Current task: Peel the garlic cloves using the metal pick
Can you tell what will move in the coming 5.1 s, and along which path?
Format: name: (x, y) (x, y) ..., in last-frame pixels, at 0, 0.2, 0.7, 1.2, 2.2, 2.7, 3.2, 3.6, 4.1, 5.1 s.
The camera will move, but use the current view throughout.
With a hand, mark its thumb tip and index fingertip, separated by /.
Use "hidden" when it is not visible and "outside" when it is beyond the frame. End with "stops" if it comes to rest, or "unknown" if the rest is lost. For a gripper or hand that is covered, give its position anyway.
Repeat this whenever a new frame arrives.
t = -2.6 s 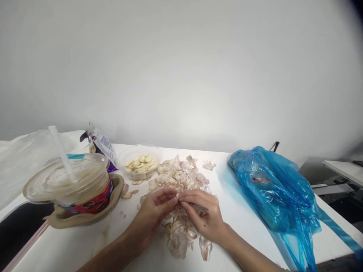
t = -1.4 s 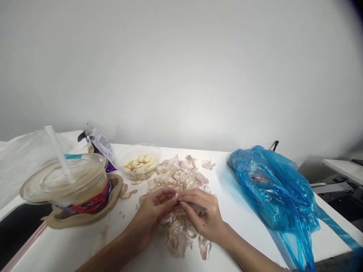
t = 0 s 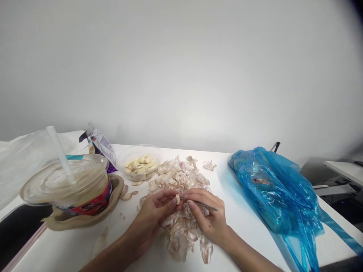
metal pick: (203, 205) (203, 205) (205, 205) (210, 210) (206, 208) (213, 207) (204, 203) (203, 207) (203, 209) (204, 203)
garlic clove: (178, 199) (177, 198) (176, 197) (177, 199) (177, 199) (181, 206) (175, 199) (177, 201) stops
left hand: (181, 199)/(179, 194) (180, 199)/(179, 194) (179, 198)/(178, 193) (180, 201)/(178, 197) (179, 201)/(179, 194) (184, 209)/(183, 204) (179, 201)/(177, 196) (182, 205)/(177, 198) (182, 208)/(179, 200) (184, 205)/(182, 199)
right hand: (191, 204)/(183, 201) (192, 204)/(184, 201) (193, 204)/(186, 199) (200, 206)/(191, 201) (199, 205)/(192, 202) (203, 205)/(196, 201) (193, 204)/(186, 199) (192, 208)/(184, 200) (190, 208)/(183, 202) (193, 203)/(184, 202)

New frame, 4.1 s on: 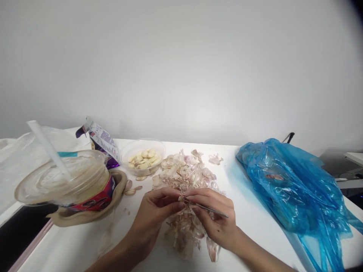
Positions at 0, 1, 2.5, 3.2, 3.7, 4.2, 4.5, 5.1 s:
metal pick: (209, 209) (210, 202) (208, 204) (209, 204) (209, 202) (209, 206) (208, 204) (210, 201)
right hand: (195, 207)/(187, 201) (197, 201)/(188, 201) (196, 203)/(187, 199) (195, 204)/(188, 199) (197, 201)/(189, 199) (196, 204)/(188, 200) (196, 204)/(187, 201) (198, 200)/(191, 200)

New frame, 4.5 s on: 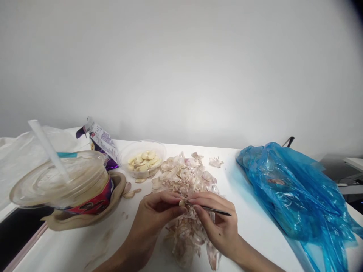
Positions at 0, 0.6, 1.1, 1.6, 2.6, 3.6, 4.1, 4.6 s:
left hand: (187, 210)/(181, 205) (188, 208)/(183, 204) (188, 211)/(181, 207) (188, 210)/(182, 205) (188, 208)/(184, 203) (187, 204)/(185, 201) (185, 202)/(183, 199) (185, 200)/(185, 197)

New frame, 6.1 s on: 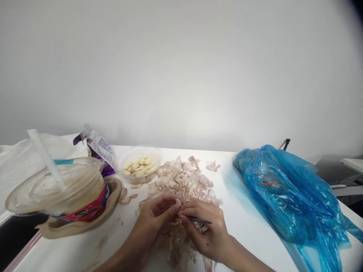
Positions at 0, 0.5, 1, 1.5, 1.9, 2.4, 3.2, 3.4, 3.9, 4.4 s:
metal pick: (197, 220) (197, 220) (195, 222) (195, 222) (194, 224) stops

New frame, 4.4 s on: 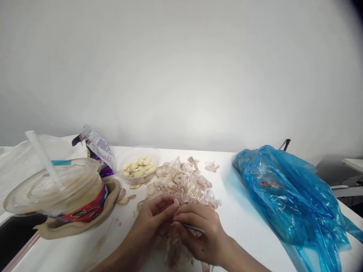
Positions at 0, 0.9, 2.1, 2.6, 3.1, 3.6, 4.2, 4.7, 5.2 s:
metal pick: (192, 227) (202, 223) (204, 215) (203, 215) (203, 212) (203, 211) (205, 211) (204, 213) (202, 209)
garlic clove: (176, 203) (174, 202) (172, 204) (173, 209) (173, 210) (173, 208) (171, 205) (174, 209) (174, 211)
left hand: (178, 205)/(179, 204) (177, 203)/(178, 198) (177, 207)/(175, 203) (179, 211)/(175, 206) (178, 213)/(174, 209) (179, 210)/(175, 207) (176, 206)/(174, 201) (180, 213)/(176, 207) (182, 215)/(176, 214)
right hand: (180, 227)/(172, 225) (188, 219)/(180, 217) (191, 214)/(183, 209) (191, 214)/(183, 212) (191, 212)/(184, 213) (192, 212)/(184, 212) (193, 210)/(185, 211) (192, 215)/(183, 211) (192, 210)/(183, 212)

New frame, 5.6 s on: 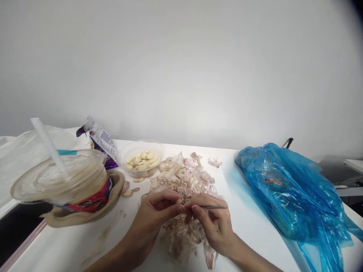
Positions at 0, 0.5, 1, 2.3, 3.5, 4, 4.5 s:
metal pick: (207, 207) (208, 203) (209, 205) (207, 196) (210, 204) (206, 197) (207, 196)
garlic clove: (180, 202) (180, 203) (180, 203) (172, 192) (183, 202) (184, 203) (185, 200)
left hand: (184, 207)/(180, 203) (185, 210)/(182, 205) (184, 208)/(180, 201) (175, 191)/(178, 188) (186, 208)/(185, 200) (185, 205)/(187, 199) (187, 205)/(190, 197)
right hand: (196, 207)/(184, 209) (198, 205)/(188, 205) (197, 206)/(186, 209) (199, 195)/(190, 191) (199, 205)/(192, 203) (200, 197)/(194, 203) (202, 196)/(196, 202)

